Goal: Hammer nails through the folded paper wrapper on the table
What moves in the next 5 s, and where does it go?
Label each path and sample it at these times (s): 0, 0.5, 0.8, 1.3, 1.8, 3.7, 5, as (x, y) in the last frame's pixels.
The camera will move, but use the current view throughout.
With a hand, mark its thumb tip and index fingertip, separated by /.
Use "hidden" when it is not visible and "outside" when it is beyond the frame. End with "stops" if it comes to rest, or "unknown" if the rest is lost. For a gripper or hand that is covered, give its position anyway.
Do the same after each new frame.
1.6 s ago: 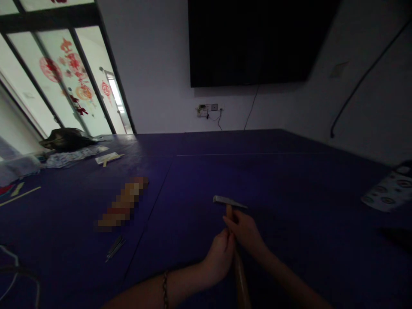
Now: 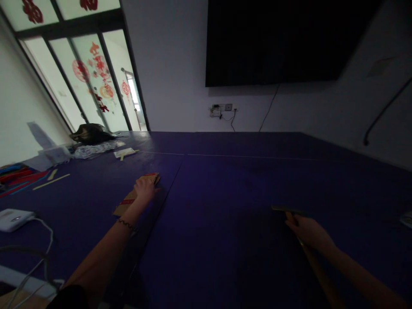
wooden-handled hammer: (305, 250) (305, 248) (304, 248) (311, 255) stops
folded brown paper wrapper: (135, 195) (154, 189) (166, 185) (186, 178) (238, 205) (227, 212) (228, 217)
right hand: (286, 222)/(292, 227) (286, 222)/(291, 228) (286, 222)/(291, 228) (275, 220)/(276, 219) (238, 208)/(236, 203) (239, 209)/(235, 204) (239, 215)/(234, 212)

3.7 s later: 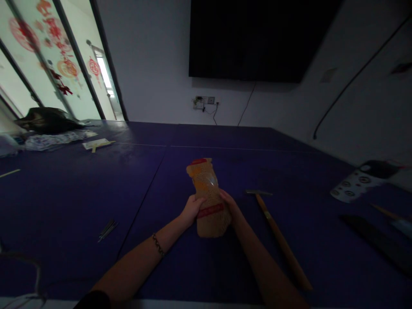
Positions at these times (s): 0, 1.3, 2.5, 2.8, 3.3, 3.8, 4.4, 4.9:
folded brown paper wrapper: (209, 197) (209, 202) (207, 220) (208, 220) (205, 218) stops
left hand: (209, 198)/(210, 196) (200, 198)/(203, 191) (188, 227)/(200, 215) (189, 226)/(199, 224) (191, 230)/(197, 225) (191, 230)/(197, 223) (192, 229)/(198, 220) (192, 229)/(198, 218)
right hand: (219, 195)/(215, 191) (219, 200)/(214, 198) (214, 210)/(206, 208) (215, 209)/(207, 206) (207, 218)/(203, 206) (203, 228)/(199, 213) (210, 236)/(205, 218) (211, 238)/(202, 227)

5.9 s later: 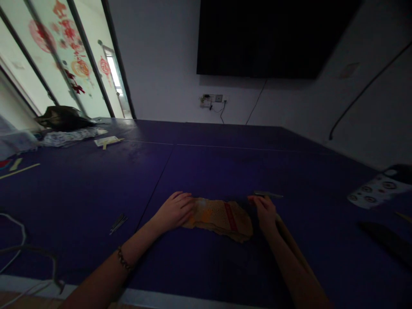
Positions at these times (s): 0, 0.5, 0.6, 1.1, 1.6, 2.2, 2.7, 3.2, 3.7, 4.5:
small metal nail: hidden hidden hidden hidden hidden (130, 234) (132, 232) (184, 220) (223, 207) (225, 219)
left hand: (192, 213)/(197, 207) (122, 237)/(126, 230) (121, 241)/(126, 233) (119, 243)/(127, 233) (119, 245)/(128, 236) (120, 246)/(129, 237) (126, 241)/(136, 238) (190, 224)/(191, 217) (233, 212)/(230, 210) (230, 225)/(231, 222)
right hand: (253, 195)/(249, 199) (247, 201)/(243, 203) (247, 201)/(243, 203) (246, 201)/(243, 203) (246, 200)/(242, 203) (246, 200)/(242, 203) (246, 200)/(242, 203) (246, 199)/(242, 202) (231, 229)/(222, 207) (232, 241)/(221, 207)

